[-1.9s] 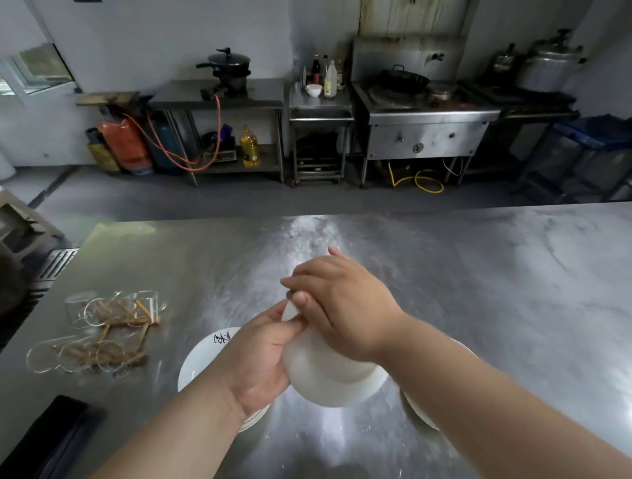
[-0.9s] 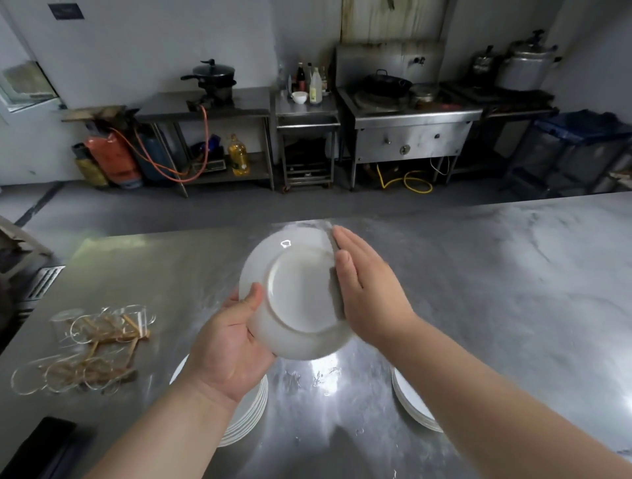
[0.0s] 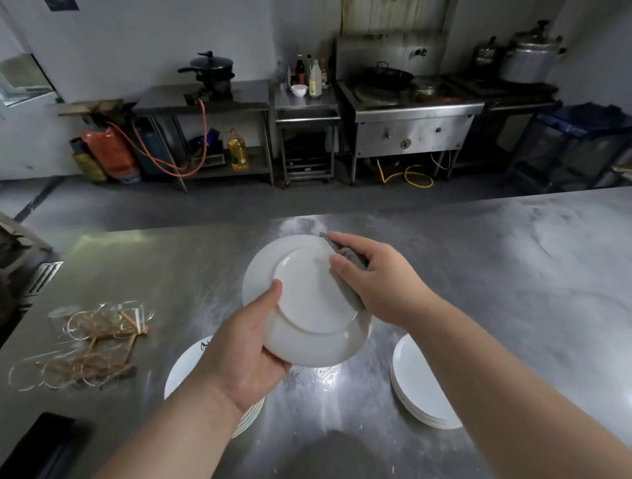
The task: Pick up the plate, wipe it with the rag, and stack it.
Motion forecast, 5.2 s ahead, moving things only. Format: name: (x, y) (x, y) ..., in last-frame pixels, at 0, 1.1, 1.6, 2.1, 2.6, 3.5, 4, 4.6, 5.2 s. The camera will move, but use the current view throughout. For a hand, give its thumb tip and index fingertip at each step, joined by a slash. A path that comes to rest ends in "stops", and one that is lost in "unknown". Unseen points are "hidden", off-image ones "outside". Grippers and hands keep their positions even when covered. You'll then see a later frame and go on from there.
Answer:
white plate with calligraphy: (308, 300) (314, 307) (306, 266) (370, 320) (448, 337) (439, 372) (433, 370) stops
white plate with calligraphy: (212, 381) (212, 381) (212, 381) (212, 381) (212, 381) (212, 381) (212, 381) (215, 383) (211, 365)
gray rag: (349, 269) (346, 276) (359, 247) (426, 342) (503, 371) (489, 383) (406, 350) (259, 352) (262, 359)
left hand: (291, 282)/(310, 275) (270, 273)/(306, 278) (274, 259)/(304, 259) (335, 299)/(358, 302) (390, 298)/(414, 320) (397, 356)/(387, 356) (330, 329)/(320, 343) (168, 378)/(156, 401) (163, 358)/(161, 371)
right hand: (335, 256)/(330, 232) (335, 262)/(332, 240) (337, 263)/(348, 243) (413, 307)/(415, 327) (494, 326)/(489, 365) (480, 384)/(493, 387) (401, 346)/(401, 341) (248, 360)/(255, 357) (254, 354)/(254, 350)

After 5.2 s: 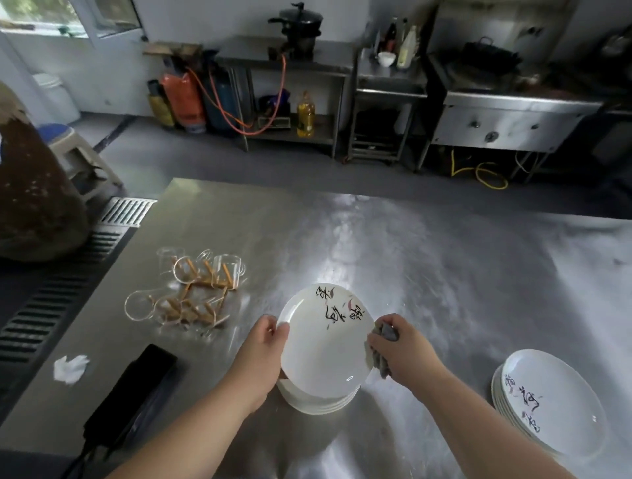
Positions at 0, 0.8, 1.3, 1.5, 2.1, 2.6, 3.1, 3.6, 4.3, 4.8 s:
white plate with calligraphy: (327, 341) (421, 324) (454, 337) (472, 329) (472, 309) (486, 310) (490, 299) (528, 353) (502, 296) (493, 286)
gray rag: (382, 348) (398, 310) (426, 330) (448, 313) (481, 371) (513, 312) (550, 303) (519, 313) (557, 321) (538, 334)
left hand: (283, 324)/(285, 337) (380, 328)/(394, 289) (413, 345)/(428, 303) (429, 337)/(442, 296) (435, 329)/(442, 288) (448, 329)/(454, 288) (457, 319)/(461, 279) (483, 350)/(504, 312) (461, 316)/(474, 277) (459, 322)/(477, 276)
right hand: (374, 340)/(374, 336) (402, 334)/(388, 297) (447, 342)/(418, 295) (464, 340)/(443, 278) (492, 428)/(459, 328) (521, 375)/(495, 282) (548, 357)/(532, 269) (538, 357)/(504, 270) (587, 320)/(546, 274) (555, 341)/(544, 289)

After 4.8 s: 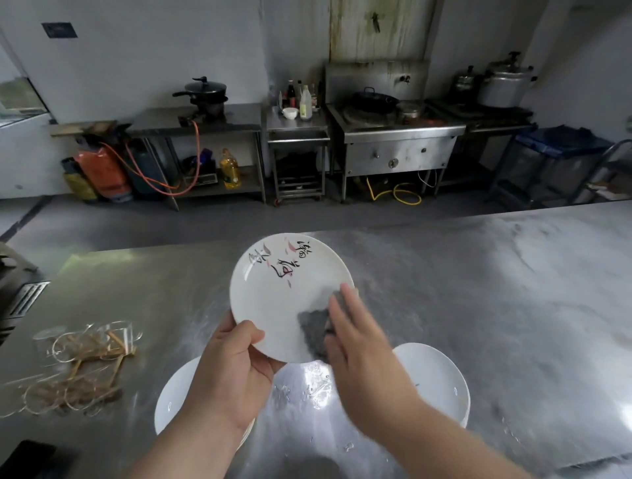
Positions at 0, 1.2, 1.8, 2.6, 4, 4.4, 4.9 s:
white plate with calligraphy: (292, 298) (310, 324) (315, 291) (307, 302) (307, 321) (315, 327) (321, 362)
gray rag: (320, 331) (341, 335) (356, 276) (335, 323) (312, 287) (296, 304) (351, 350)
left hand: (266, 336)/(271, 293) (271, 336)/(282, 308) (288, 314)/(287, 282) (272, 318)/(272, 286) (270, 298)/(300, 291) (282, 301)/(308, 292) (291, 325)/(314, 317)
right hand: (326, 333)/(327, 292) (351, 323)/(343, 305) (362, 270)/(347, 242) (343, 323)/(341, 294) (320, 289)/(317, 247) (297, 307)/(299, 259) (290, 282)/(278, 286)

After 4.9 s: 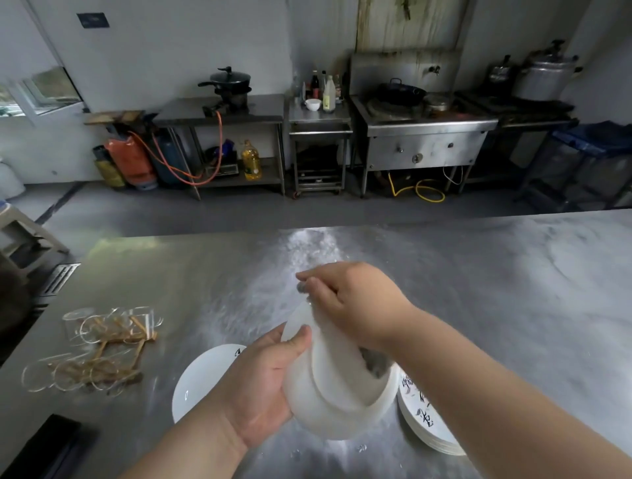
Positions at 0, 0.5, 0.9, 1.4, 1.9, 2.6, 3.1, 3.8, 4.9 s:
white plate with calligraphy: (340, 365) (331, 360) (336, 341) (330, 306) (354, 339) (317, 311) (333, 341) (361, 311) (461, 385)
gray rag: (371, 356) (365, 349) (367, 314) (376, 288) (392, 291) (370, 312) (373, 293) (394, 326) (522, 430)
left hand: (310, 326)/(334, 318) (303, 324)/(325, 314) (302, 309)/(329, 304) (291, 286)/(319, 277) (321, 301)/(346, 299) (280, 300)/(318, 294) (309, 307)/(329, 305) (337, 299)/(359, 303) (419, 369)/(429, 371)
right hand: (311, 281)/(298, 284) (312, 282)/(297, 280) (346, 263)/(330, 252) (381, 255)/(373, 232) (359, 265)/(346, 254) (361, 307)/(371, 270) (357, 279)/(352, 256) (386, 326)/(423, 300) (505, 396)/(499, 385)

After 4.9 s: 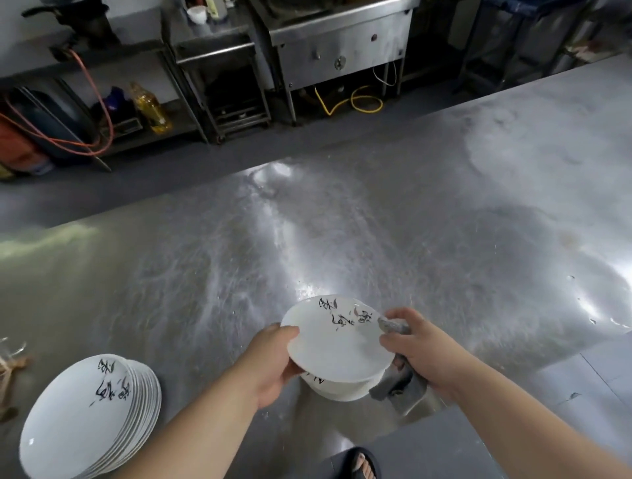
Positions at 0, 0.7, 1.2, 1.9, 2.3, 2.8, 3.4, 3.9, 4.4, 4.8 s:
white plate with calligraphy: (338, 338) (335, 342) (329, 347) stops
white plate with calligraphy: (76, 418) (76, 418) (76, 418) (75, 418) (19, 408) outside outside outside (24, 359) (27, 350)
gray rag: (399, 370) (385, 338) (296, 340) (126, 390) (83, 404) outside outside outside outside outside
left hand: (295, 332)/(307, 330) (300, 334)/(284, 330) (188, 342)/(181, 341) (35, 435)/(13, 461) outside outside outside outside outside/(0, 354) outside
right hand: (382, 339)/(381, 326) (374, 343)/(379, 325) (274, 333)/(280, 319) (117, 397)/(125, 388) (76, 397)/(70, 384) outside outside outside outside outside

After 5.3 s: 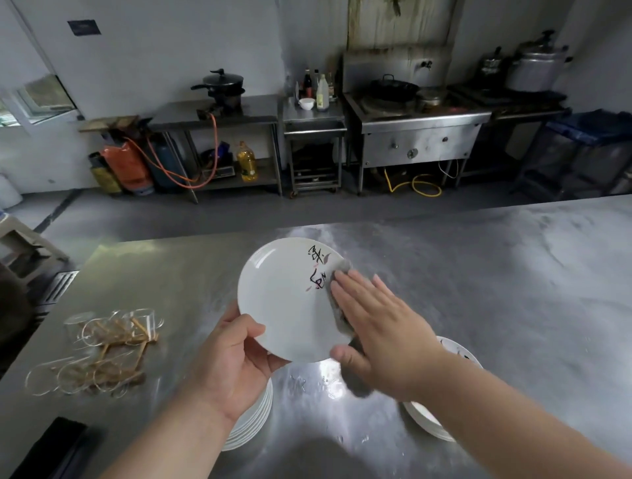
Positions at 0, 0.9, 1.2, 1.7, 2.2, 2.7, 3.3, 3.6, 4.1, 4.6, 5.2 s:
white plate with calligraphy: (300, 300) (329, 344) (343, 356) (314, 304) (311, 289) (325, 325) (317, 304) (333, 330) (322, 311) (334, 321) (315, 296)
gray rag: (346, 316) (350, 343) (340, 345) (357, 314) (350, 327) (367, 324) (361, 336) (379, 319) (364, 330) (389, 315) (358, 348)
left hand: (265, 327)/(273, 290) (279, 308)/(304, 283) (296, 306)/(322, 287) (265, 286)/(288, 265) (260, 293)/(278, 264) (272, 280)/(292, 278) (271, 292)/(287, 287) (281, 282)/(303, 289) (268, 286)/(289, 285) (286, 277)/(302, 285) (266, 284)/(284, 284)
right hand: (326, 351)/(333, 280) (332, 272)/(334, 260) (305, 279)/(313, 263) (345, 253)/(354, 243) (352, 265)/(362, 261) (337, 262)/(351, 256) (353, 285)/(360, 270) (334, 266)/(339, 249) (353, 267)/(359, 255) (345, 264)/(344, 245) (357, 288)/(366, 282)

